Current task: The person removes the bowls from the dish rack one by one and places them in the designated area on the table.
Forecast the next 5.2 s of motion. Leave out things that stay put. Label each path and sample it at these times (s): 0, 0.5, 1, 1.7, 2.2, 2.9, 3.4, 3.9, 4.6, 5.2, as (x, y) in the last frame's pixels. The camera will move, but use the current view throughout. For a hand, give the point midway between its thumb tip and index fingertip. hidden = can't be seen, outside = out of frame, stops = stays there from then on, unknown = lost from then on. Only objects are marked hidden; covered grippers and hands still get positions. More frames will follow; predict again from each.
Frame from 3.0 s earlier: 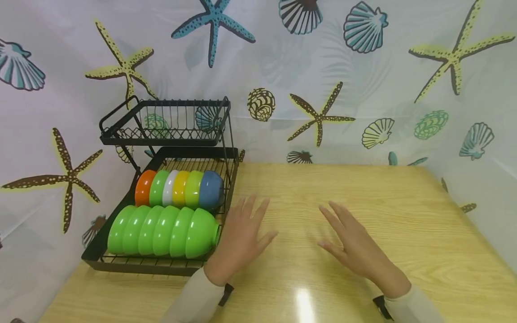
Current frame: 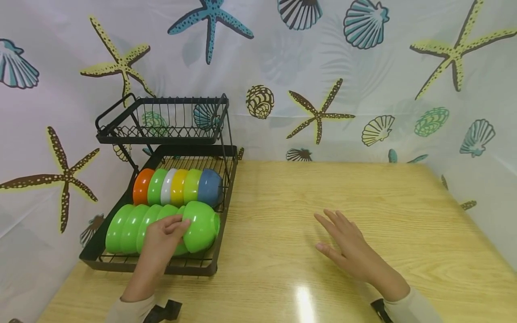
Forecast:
green plastic bowl: (200, 226) (200, 214) (224, 211) (270, 231) (284, 243) (287, 244) (286, 244) (286, 204) (286, 187) (287, 189)
left hand: (192, 213) (190, 207) (213, 209) (262, 236) (277, 254) (280, 261) (278, 261) (252, 222) (200, 216) (189, 217)
right hand: (315, 226) (314, 227) (311, 227) (310, 224) (300, 242) (304, 264) (301, 263) (297, 224) (292, 203) (293, 204)

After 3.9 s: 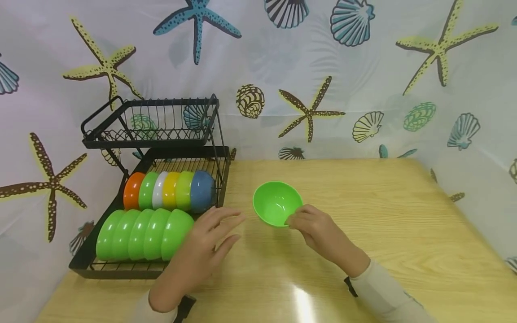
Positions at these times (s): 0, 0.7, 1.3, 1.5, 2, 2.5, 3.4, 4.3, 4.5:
green plastic bowl: (278, 204) (278, 186) stops
left hand: (245, 223) (193, 219) (181, 220) (179, 220) (177, 222) (174, 224) (175, 230) stops
right hand: (290, 223) (285, 202) (286, 202) (285, 202) (282, 199) (287, 201) (303, 217) (310, 229) (310, 230)

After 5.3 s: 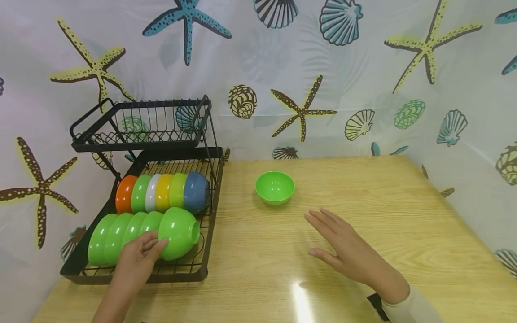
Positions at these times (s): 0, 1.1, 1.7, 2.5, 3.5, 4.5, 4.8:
green plastic bowl: (179, 233) (234, 226) (254, 234) (273, 246) (275, 217) (275, 181) (274, 184)
left hand: (171, 230) (228, 242) (247, 254) (267, 266) (254, 243) (228, 237) (227, 238)

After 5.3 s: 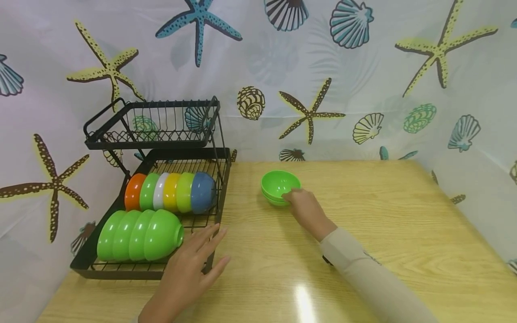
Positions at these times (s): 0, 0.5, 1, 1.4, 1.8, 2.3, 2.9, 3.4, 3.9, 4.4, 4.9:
left hand: (231, 240) (233, 240) (230, 229) (223, 224) (216, 224) (200, 215) (179, 216) (175, 221) (165, 226) stops
right hand: (288, 199) (284, 197) (279, 200) (279, 207) (282, 216) (288, 226) (297, 230) (298, 231) (298, 234) (297, 236) (296, 238)

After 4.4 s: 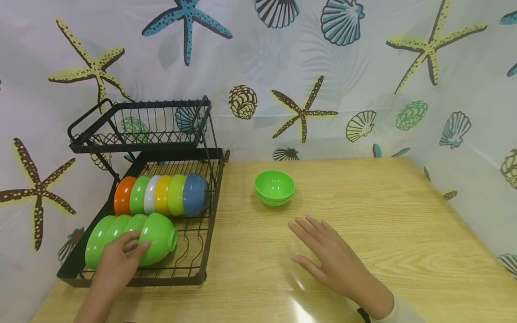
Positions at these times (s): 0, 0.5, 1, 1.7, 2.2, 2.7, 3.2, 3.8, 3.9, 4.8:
green plastic bowl: (158, 239) (158, 238) (164, 236) (180, 227) (207, 232) (235, 235) (260, 244) (268, 249) stops
left hand: (154, 232) (153, 231) (159, 229) (177, 231) (202, 244) (228, 250) (249, 260) (258, 267) stops
right hand: (291, 237) (290, 239) (290, 240) (290, 242) (290, 241) (288, 242) (284, 249) (282, 260) (283, 262) (288, 267)

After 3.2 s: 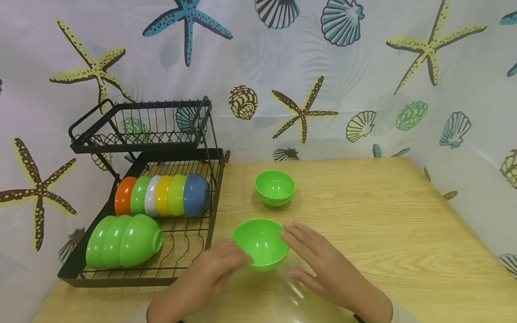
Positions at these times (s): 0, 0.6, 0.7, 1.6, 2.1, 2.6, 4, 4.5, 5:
green plastic bowl: (260, 244) (268, 249) (269, 249) (271, 248) (274, 237) (282, 205) (274, 181) stops
left hand: (250, 260) (258, 267) (258, 266) (256, 265) (233, 242) (191, 229) (160, 227) stops
right hand: (285, 249) (282, 260) (283, 262) (288, 267) (290, 255) (296, 227) (281, 194) (281, 194) (275, 196)

